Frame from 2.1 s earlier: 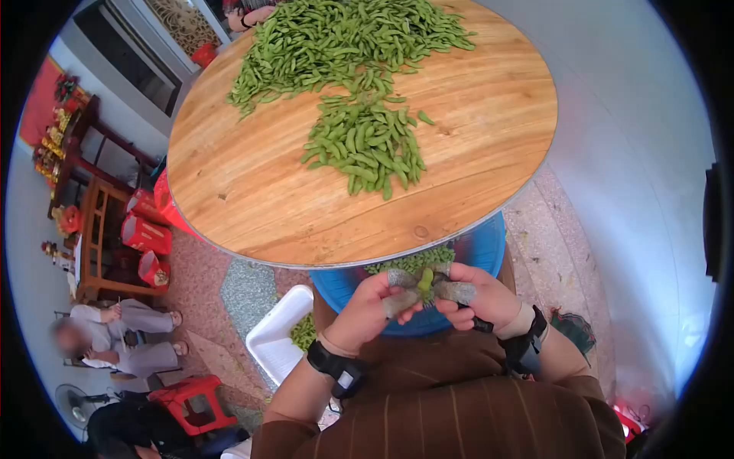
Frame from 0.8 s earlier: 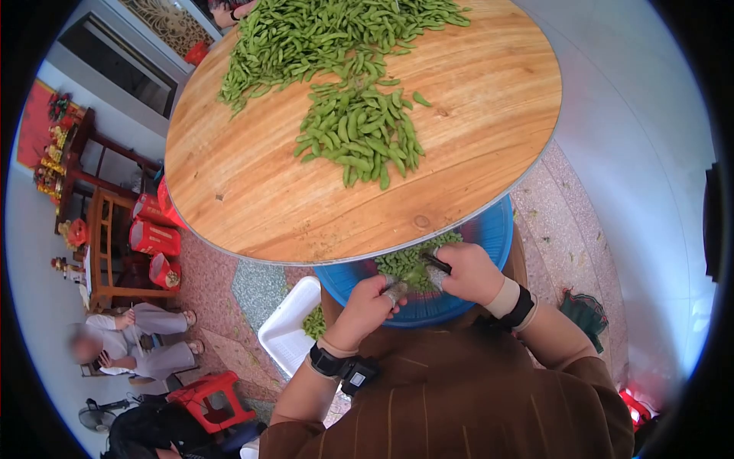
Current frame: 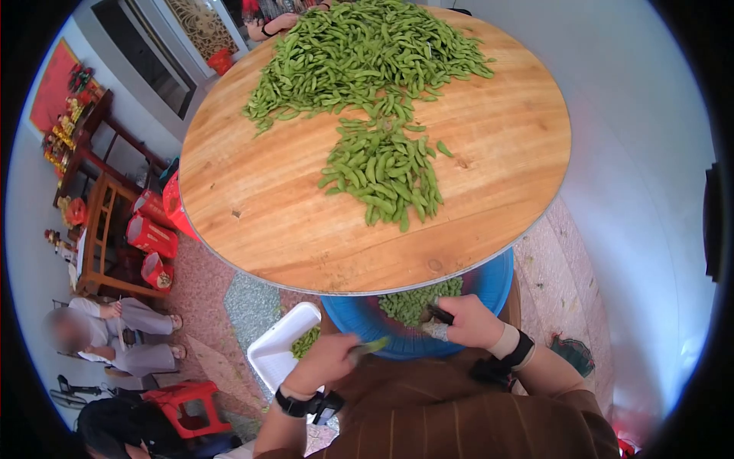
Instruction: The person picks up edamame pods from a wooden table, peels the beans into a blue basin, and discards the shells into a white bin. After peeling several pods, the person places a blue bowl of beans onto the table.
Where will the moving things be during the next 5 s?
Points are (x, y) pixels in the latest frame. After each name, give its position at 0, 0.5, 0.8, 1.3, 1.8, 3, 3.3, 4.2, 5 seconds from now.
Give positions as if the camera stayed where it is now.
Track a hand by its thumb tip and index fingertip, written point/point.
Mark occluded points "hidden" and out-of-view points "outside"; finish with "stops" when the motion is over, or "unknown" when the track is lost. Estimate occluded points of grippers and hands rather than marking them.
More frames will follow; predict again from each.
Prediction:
small black knife: (440, 313) (409, 193) (436, 207) (438, 216) (455, 238) (457, 292) (450, 311) (433, 305) (475, 232)
green edamame pod: hidden hidden (416, 213) (420, 216) (430, 276) (429, 286) (426, 311) (404, 307) hidden
green edamame pod: hidden hidden hidden hidden (450, 213) (450, 213) (450, 213) (450, 213) (456, 242)
left hand: (360, 353)/(357, 349) (376, 336)/(370, 316) (397, 298)/(399, 278) (396, 289)/(399, 270) (410, 293)/(415, 276) (407, 309)/(421, 287) (411, 315)/(426, 310) (396, 323)/(404, 324) (371, 320)/(368, 302)
right hand: (425, 328)/(430, 316) (410, 205)/(417, 192) (429, 224)/(438, 211) (432, 231)/(441, 217) (436, 266)/(433, 237) (453, 308)/(433, 281) (448, 324)/(435, 320) (418, 322)/(417, 306) (462, 245)/(467, 236)

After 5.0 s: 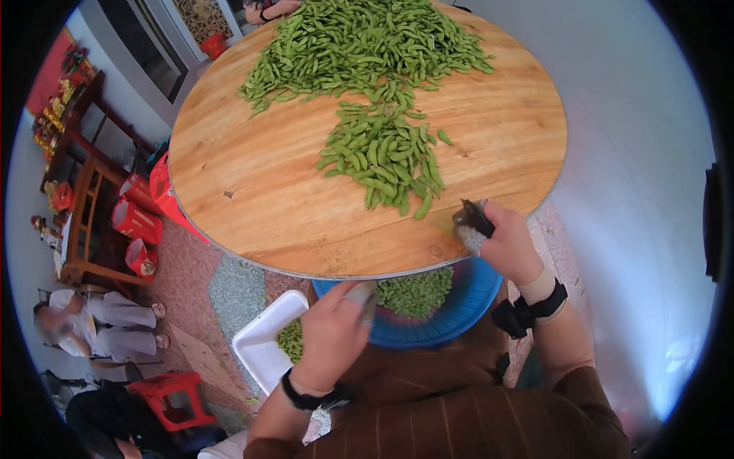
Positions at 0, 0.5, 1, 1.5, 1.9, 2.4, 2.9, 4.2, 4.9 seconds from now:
small black knife: (477, 218) (461, 279) (463, 286) (452, 288) (457, 296) (452, 295) (450, 302) (458, 261) (450, 286)
green edamame pod: (458, 227) (431, 276) (435, 283) (430, 295) (432, 301) (433, 312) (423, 316) hidden hidden
green edamame pod: (424, 205) (424, 205) (424, 205) (424, 205) (424, 205) (424, 205) (424, 205) (433, 279) (424, 288)
left hand: (371, 306)/(369, 286) (430, 291)/(439, 290) (428, 299)/(434, 290) (428, 310)/(428, 305) (424, 309)/(425, 304) (422, 324)/(440, 319) (409, 322)/(420, 290) (421, 297)/(427, 282) (404, 291)/(417, 282)
right hand: (465, 230)/(469, 222) (458, 298)/(445, 275) (461, 306)/(442, 283) (449, 301)/(437, 300) (453, 307)/(445, 312) (449, 306)/(450, 290) (440, 322)/(443, 313) (446, 283)/(440, 259) (447, 298)/(432, 290)

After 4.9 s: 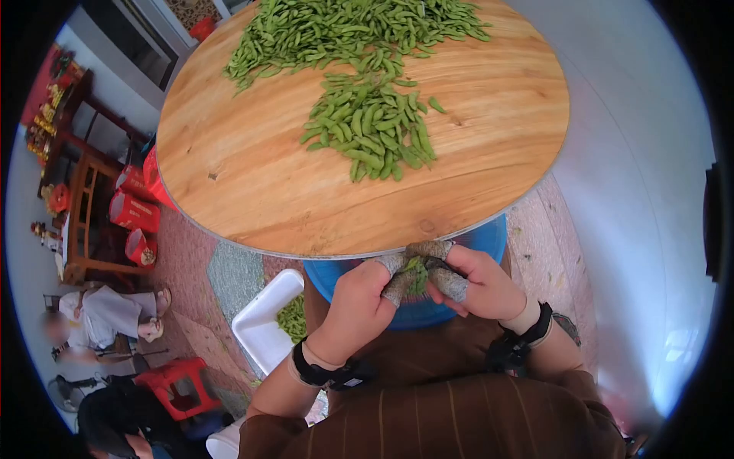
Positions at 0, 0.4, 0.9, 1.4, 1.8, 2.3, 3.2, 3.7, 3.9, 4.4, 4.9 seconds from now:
small black knife: (442, 266) (450, 267) (447, 269) (455, 270) (435, 277) (426, 275) (436, 265) (426, 239) (423, 157) (432, 230) (444, 263)
green edamame pod: (415, 267) (414, 261) (423, 273) (428, 276) (416, 283) (405, 293) (409, 274) (338, 299) (285, 320) hidden hidden
green edamame pod: hidden hidden hidden hidden hidden hidden hidden hidden (406, 157) (412, 245) (413, 260)
left hand: (391, 272)/(406, 261) (406, 280)/(416, 267) (423, 291)/(428, 284) (411, 289)/(422, 292) (411, 304)/(421, 301) (386, 300)/(395, 301) (415, 293)/(424, 293) (344, 313)/(349, 304) (292, 341)/(281, 328) (351, 274)/(355, 256) (401, 273)/(410, 276)
right hand: (438, 279)/(422, 271) (443, 285)/(427, 262) (443, 286)/(422, 275) (441, 286)/(431, 271) (428, 294)/(437, 277) (431, 291)/(433, 271) (420, 275)/(416, 277) (403, 256)/(405, 239) (418, 169)/(424, 157) (416, 247)/(416, 226) (445, 287)/(430, 260)

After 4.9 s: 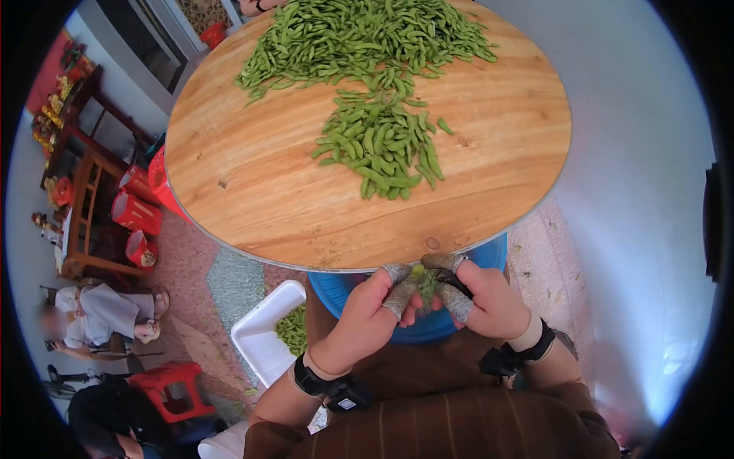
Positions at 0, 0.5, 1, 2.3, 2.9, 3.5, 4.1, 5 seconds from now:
small black knife: (450, 279) (463, 282) (481, 321) (453, 277) (457, 279) (455, 296) (453, 297) (447, 295)
green edamame pod: (420, 275) (434, 275) (442, 285) (434, 291) (428, 280) (427, 298) (424, 284) (420, 292)
left hand: (408, 287)/(417, 290) (418, 291)/(426, 283) (419, 285)/(442, 297) (418, 317)/(431, 304) (415, 302)/(416, 289) (412, 285)/(427, 293) (416, 301)/(425, 301) (400, 310)/(409, 306)
right hand: (450, 301)/(436, 276) (457, 296)/(439, 267) (460, 290)/(432, 286) (440, 288)/(438, 300) (438, 296)/(434, 292) (440, 315)/(444, 296) (444, 301)/(443, 283) (448, 302)/(444, 282)

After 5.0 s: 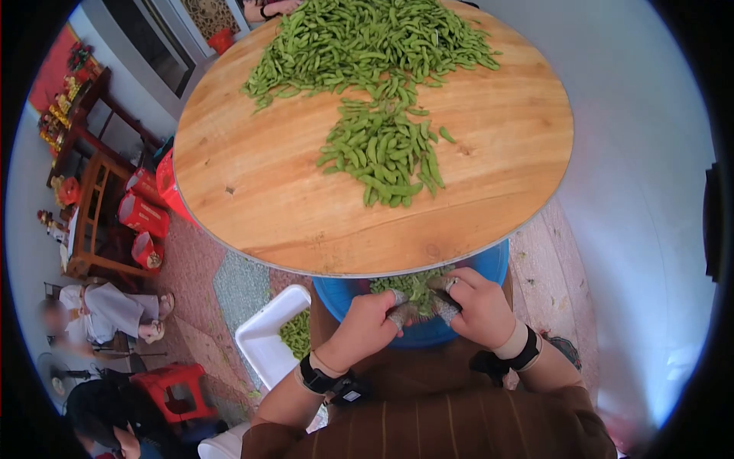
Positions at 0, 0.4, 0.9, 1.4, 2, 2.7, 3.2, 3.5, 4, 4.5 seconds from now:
small black knife: (446, 301) (448, 299) (423, 303) (440, 294) (455, 303) (470, 288) (459, 290) (456, 306) (452, 299) (446, 307)
green edamame pod: (420, 297) (430, 329) (392, 317) hidden hidden hidden hidden hidden hidden hidden
green edamame pod: (405, 189) (405, 189) (405, 189) (405, 189) (406, 183) (436, 287) (433, 296) (431, 310) (421, 295) (416, 313)
left hand: (401, 315)/(409, 311) (414, 328)/(420, 328) (370, 311)/(376, 303) (287, 344)/(283, 332) (397, 201)/(405, 186) (419, 301)/(425, 288) (428, 315)/(436, 307) (422, 319)/(430, 312) (413, 307)/(424, 302) (403, 314)/(412, 311)
right hand: (447, 307)/(443, 288) (429, 317)/(430, 306) (408, 320)/(406, 303) (432, 305)/(439, 299) (454, 316)/(458, 305) (460, 299)/(447, 290) (454, 303)/(433, 297) (455, 315)/(429, 308) (441, 306)/(431, 281) (445, 322)/(422, 315)

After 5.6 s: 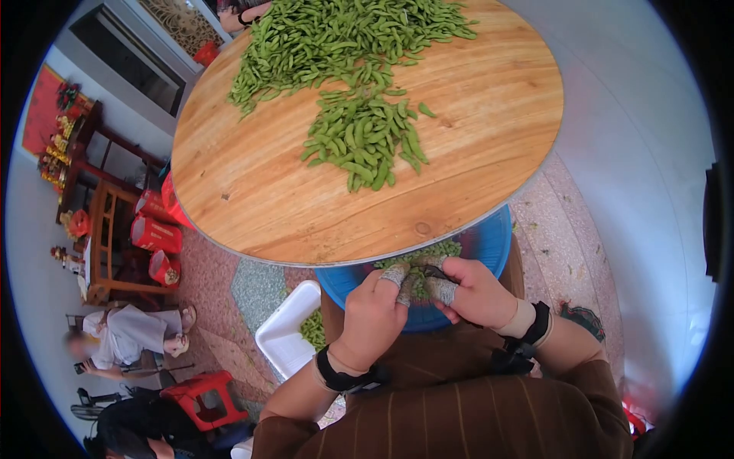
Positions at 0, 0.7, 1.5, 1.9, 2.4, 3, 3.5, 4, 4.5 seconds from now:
small black knife: (437, 273) (434, 271) (476, 248) (477, 227) (446, 261) (451, 269) (459, 271) (454, 272) (451, 245)
green edamame pod: (414, 279) (409, 272) (409, 268) (393, 265) (410, 275) (431, 290) (428, 284) (429, 282) hidden
split edamame pod half: hidden hidden (436, 265) (434, 228) (433, 227) (433, 227) (433, 227) (433, 227) (417, 256)
left hand: (399, 293)/(404, 273) (398, 286)/(402, 268) (357, 278)/(368, 269) (365, 271)/(378, 264) (398, 288)/(410, 271) (416, 306)/(411, 282) (424, 295)/(430, 287) (417, 300)/(423, 277) (397, 275)/(401, 249)
right hand: (430, 285)/(424, 287) (426, 285)/(419, 284) (462, 262)/(461, 263) (459, 235)/(461, 238) (436, 282)/(433, 261) (448, 286)/(451, 269) (441, 279)/(441, 284) (446, 290)/(443, 278) (438, 258)/(436, 242)

